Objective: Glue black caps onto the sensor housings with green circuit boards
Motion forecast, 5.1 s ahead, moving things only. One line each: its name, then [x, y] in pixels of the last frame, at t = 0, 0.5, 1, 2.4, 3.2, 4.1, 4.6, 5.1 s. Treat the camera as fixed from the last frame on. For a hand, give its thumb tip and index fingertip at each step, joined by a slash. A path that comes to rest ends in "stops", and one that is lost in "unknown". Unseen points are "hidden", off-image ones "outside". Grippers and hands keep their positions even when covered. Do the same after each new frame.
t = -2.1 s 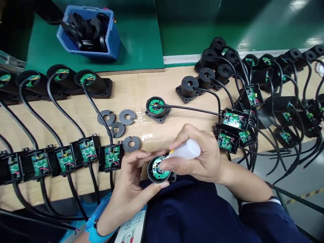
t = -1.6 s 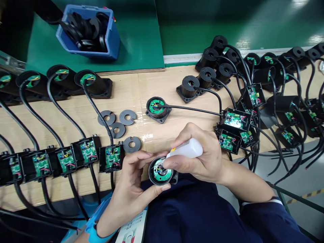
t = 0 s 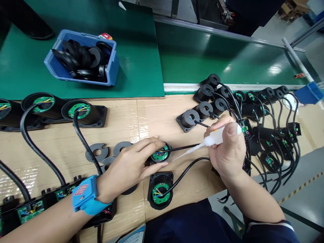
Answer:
white glue bottle: [220, 136] [219, 137] [210, 154] [206, 156] [225, 161] [194, 139] [201, 136] [201, 101]
black sensor housing with cable: [159, 153] [159, 154] [158, 165] [159, 167] [157, 162] [161, 160] [162, 161] [157, 148]
left hand: [166, 163]/[165, 147] [163, 161]/[163, 151] [154, 168]/[161, 161] [158, 172]/[160, 158] [164, 172]/[150, 152] [162, 168]/[153, 154] [164, 169]/[155, 157] [158, 154]/[153, 131]
right hand: [229, 125]/[213, 134] [222, 126]/[210, 135] [193, 158]/[198, 153] [176, 166]/[197, 158] [200, 171]/[206, 157] [172, 145]/[188, 142] [178, 142]/[193, 140] [202, 100]/[197, 94]

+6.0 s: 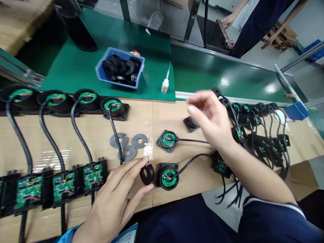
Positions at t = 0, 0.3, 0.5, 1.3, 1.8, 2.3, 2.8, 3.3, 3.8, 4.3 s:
black slotted ring cap: [147, 174] [171, 165] [167, 168] [172, 178] [170, 177] stops
black slotted ring cap: [140, 140] [140, 140] [140, 140] [140, 140] [140, 140] [140, 140] [140, 140] [156, 134] [172, 127] [171, 139]
left hand: [148, 181]/[149, 158] [174, 173]/[170, 153] [170, 173]/[161, 155] [171, 192]/[179, 169] [143, 199]/[176, 186] [169, 195]/[177, 173] [164, 190]/[167, 171] unknown
right hand: [185, 109]/[189, 102] [186, 171]/[185, 165] [183, 171]/[186, 169] [185, 173]/[188, 170] [180, 201]/[181, 188] [174, 194]/[174, 182] [177, 189]/[174, 181] [178, 190]/[175, 182] [177, 189]/[175, 182] [176, 187]/[174, 182]

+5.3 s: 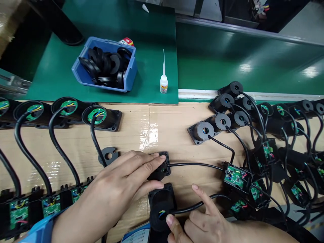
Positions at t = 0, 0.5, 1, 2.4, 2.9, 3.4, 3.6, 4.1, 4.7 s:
black sensor housing with cable: [163, 206] [163, 210] [160, 211] [162, 207] [158, 198] [159, 214] [159, 219] [158, 212] [160, 209]
black sensor housing with cable: [160, 166] [160, 166] [160, 165] [160, 175] [157, 172] [155, 168] [156, 169] [157, 163] [159, 166]
black slotted ring cap: [163, 213] [163, 216] [160, 215] [163, 213] [159, 201] [159, 218] [159, 223] [158, 217] [160, 216]
left hand: [162, 187]/[165, 159] [160, 181]/[165, 159] [145, 183]/[167, 166] unknown
right hand: [174, 233]/[168, 220] [181, 225]/[174, 225] [150, 224]/[160, 179] [177, 206]/[164, 182] [165, 215]/[160, 180] [166, 211]/[157, 180] [166, 210]/[157, 179] [165, 206]/[160, 180] [174, 206]/[179, 197]

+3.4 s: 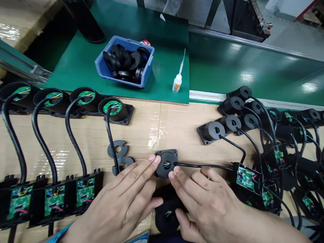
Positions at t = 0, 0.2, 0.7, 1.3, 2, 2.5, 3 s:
black sensor housing with cable: [167, 163] [166, 166] [163, 164] [158, 162] [156, 160] [155, 157] [157, 147]
black slotted ring cap: [167, 165] [166, 166] [162, 165] [157, 164] [153, 161] [152, 158] [155, 147]
left hand: [153, 195]/[158, 179] [157, 200]/[165, 181] [156, 183]/[171, 172] [156, 174]/[176, 170] [169, 175]/[170, 168] [166, 175]/[173, 167] [169, 203]/[180, 179]
right hand: [177, 208]/[169, 175] [177, 208]/[169, 174] [176, 203]/[170, 176] [188, 202]/[191, 194] [195, 165]/[189, 168] [195, 166]/[189, 165] [214, 196]/[207, 187]

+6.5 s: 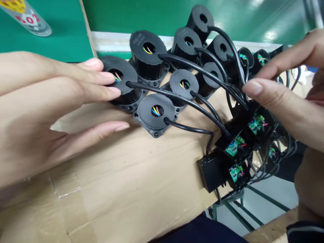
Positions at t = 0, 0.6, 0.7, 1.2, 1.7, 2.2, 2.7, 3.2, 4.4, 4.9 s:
black sensor housing with cable: hidden hidden hidden hidden hidden hidden hidden [55, 199] [64, 218] [77, 193]
black sensor housing with cable: hidden hidden hidden hidden hidden hidden hidden [51, 228] [118, 207] [98, 204]

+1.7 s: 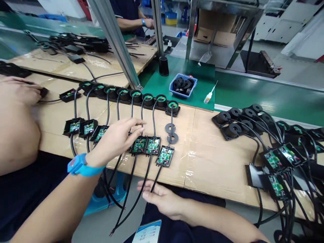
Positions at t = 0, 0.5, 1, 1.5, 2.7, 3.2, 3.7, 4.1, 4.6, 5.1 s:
black sensor housing with cable: [173, 108] [175, 107] [204, 113] [216, 130] [214, 136] [211, 135] [195, 133] [191, 132] [191, 129] [191, 129]
black sensor housing with cable: [161, 103] [165, 105] [191, 119] [202, 141] [204, 156] [199, 150] [184, 147] [182, 146] [182, 142] [182, 141]
left hand: [143, 127]/[146, 122] [166, 114]/[172, 100] [189, 128]/[200, 110] [210, 131]/[210, 120] [200, 161]/[207, 143] [206, 152]/[206, 144] [200, 151]/[193, 142] [196, 149]/[191, 141] [190, 148]/[191, 128] [179, 90]/[177, 90]
right hand: [143, 191]/[138, 186] [190, 182]/[180, 184] [273, 209]/[256, 211] outside/[319, 217] [243, 175]/[247, 169] [248, 165]/[254, 159] unknown

